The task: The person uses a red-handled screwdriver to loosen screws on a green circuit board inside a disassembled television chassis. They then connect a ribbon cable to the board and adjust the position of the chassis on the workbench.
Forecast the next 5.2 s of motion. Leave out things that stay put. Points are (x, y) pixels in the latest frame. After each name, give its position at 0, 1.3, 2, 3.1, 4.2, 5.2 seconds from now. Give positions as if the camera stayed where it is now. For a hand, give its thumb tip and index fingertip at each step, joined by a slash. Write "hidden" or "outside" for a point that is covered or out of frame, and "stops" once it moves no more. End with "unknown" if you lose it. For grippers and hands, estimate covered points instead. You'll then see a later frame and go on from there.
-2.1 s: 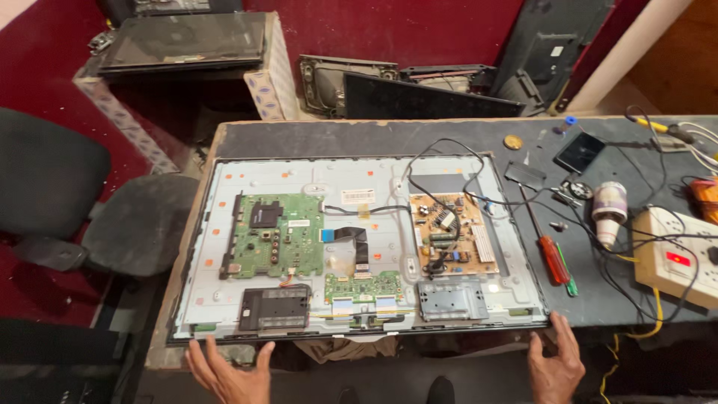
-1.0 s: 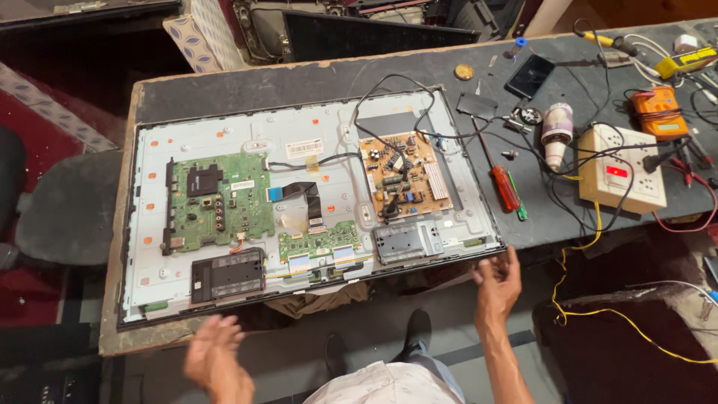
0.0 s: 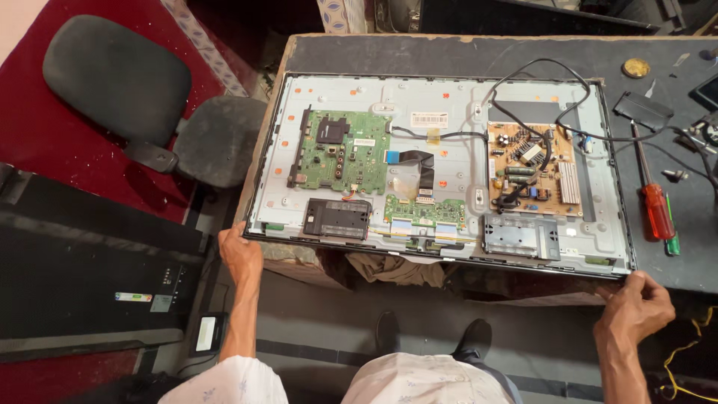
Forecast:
open television chassis with circuit boards: (438, 168) (426, 179) (430, 179) (433, 180) (442, 197) (420, 192)
left hand: (250, 236)/(246, 225) (313, 277)/(337, 275) (409, 294)/(419, 282) (407, 298)/(415, 285) (247, 273)/(250, 267) (235, 249)/(238, 240)
right hand: (637, 276)/(629, 274) (544, 296)/(522, 290) (526, 292)/(489, 286) (466, 288)/(455, 287) (598, 309)/(576, 297) (596, 309)/(639, 297)

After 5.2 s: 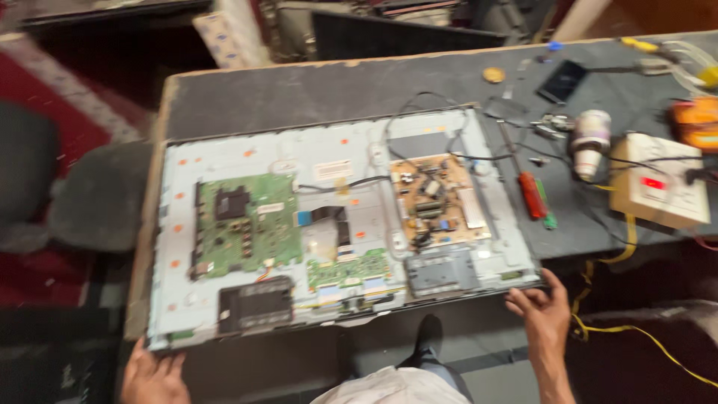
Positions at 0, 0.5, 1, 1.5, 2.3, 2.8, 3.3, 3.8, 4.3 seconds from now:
black power cord with plug: (491, 158) (491, 158) (472, 156) (470, 158) (471, 161) (471, 162) (480, 161) (482, 161) (478, 156)
right hand: (513, 292)/(541, 270) (612, 245)/(624, 232) (665, 170)/(694, 167) (657, 171)/(653, 180) (644, 169)/(656, 179) (649, 168)/(665, 179) (654, 165)/(670, 176) (654, 163)/(671, 173) (664, 170)/(681, 171)

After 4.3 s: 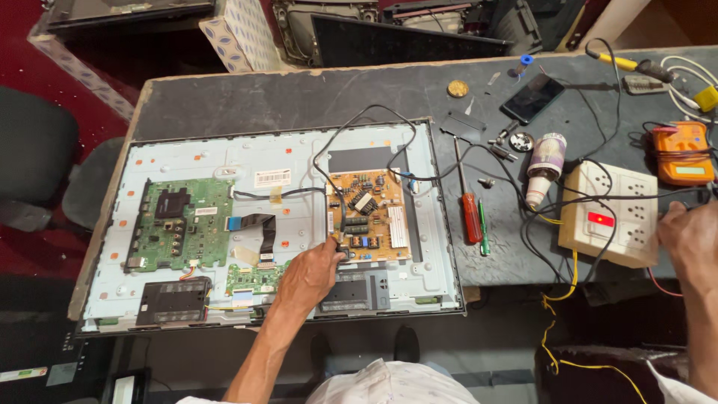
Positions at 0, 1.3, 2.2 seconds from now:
left hand: (340, 256)/(335, 244) (344, 261)/(340, 257) (332, 248)/(341, 243)
right hand: (658, 210)/(680, 214) (440, 254)/(452, 227) (438, 261)/(446, 232)

